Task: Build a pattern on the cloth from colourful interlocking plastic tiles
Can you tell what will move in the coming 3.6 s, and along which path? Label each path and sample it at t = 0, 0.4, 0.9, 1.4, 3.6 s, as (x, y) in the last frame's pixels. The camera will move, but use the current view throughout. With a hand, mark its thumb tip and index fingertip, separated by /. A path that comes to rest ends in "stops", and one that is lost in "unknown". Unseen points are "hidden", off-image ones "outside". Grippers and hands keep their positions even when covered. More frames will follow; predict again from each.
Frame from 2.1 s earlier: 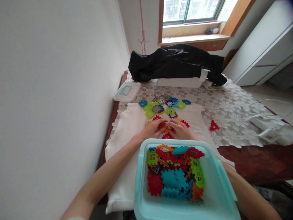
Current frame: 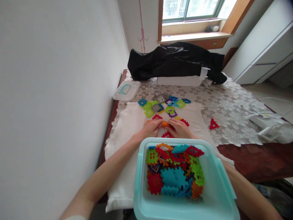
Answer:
orange square tile: (165, 124) (165, 124) (165, 122) (173, 123) (171, 137)
right hand: (166, 127)/(166, 128) (168, 127)/(167, 128) (168, 125)/(165, 125) (176, 125)/(171, 119) (179, 139)/(171, 134)

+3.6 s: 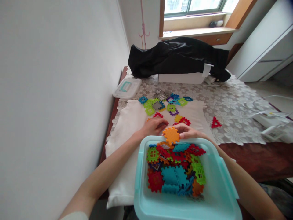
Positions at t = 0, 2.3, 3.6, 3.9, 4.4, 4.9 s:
orange square tile: (171, 135) (172, 137) (184, 149) stops
lime green window tile: (171, 108) (171, 108) (169, 113) (168, 117) (167, 116) (168, 120)
purple square frame tile: (174, 112) (174, 112) (170, 118) stops
right hand: (179, 138)/(172, 133) (181, 140)/(167, 134) (170, 122)/(168, 119) (170, 123)/(168, 115) (170, 123)/(167, 119) (170, 122)/(168, 121)

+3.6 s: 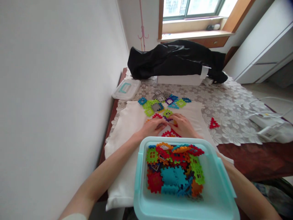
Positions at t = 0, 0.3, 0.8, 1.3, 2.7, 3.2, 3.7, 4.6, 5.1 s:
lime green window tile: (168, 114) (168, 118) (167, 117) (167, 121) (172, 141) (167, 148) stops
right hand: (169, 123)/(167, 120) (169, 124)/(167, 116) (169, 124)/(166, 120) (169, 123)/(168, 122) (180, 138)/(169, 139) (171, 124)/(166, 119) (170, 126)/(165, 122) stops

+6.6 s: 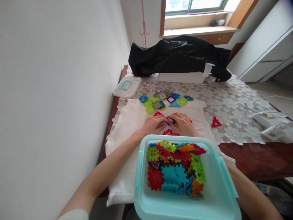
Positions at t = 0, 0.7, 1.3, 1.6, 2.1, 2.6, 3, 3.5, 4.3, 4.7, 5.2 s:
left hand: (165, 126)/(169, 124) (165, 126)/(169, 122) (166, 126)/(169, 122) (166, 126)/(169, 122) (166, 127)/(169, 123) (166, 126)/(168, 124) (166, 126)/(169, 124) (166, 127)/(169, 124) (166, 127)/(169, 125) (166, 127)/(169, 123) (165, 126)/(168, 113)
right hand: (169, 123)/(167, 119) (170, 123)/(167, 117) (168, 124)/(166, 118) (167, 125)/(166, 118) (168, 125)/(165, 118) (168, 125)/(165, 118) (168, 125)/(165, 118) (168, 126)/(166, 118) (168, 126)/(166, 119) (168, 125)/(165, 118) (174, 118)/(174, 116)

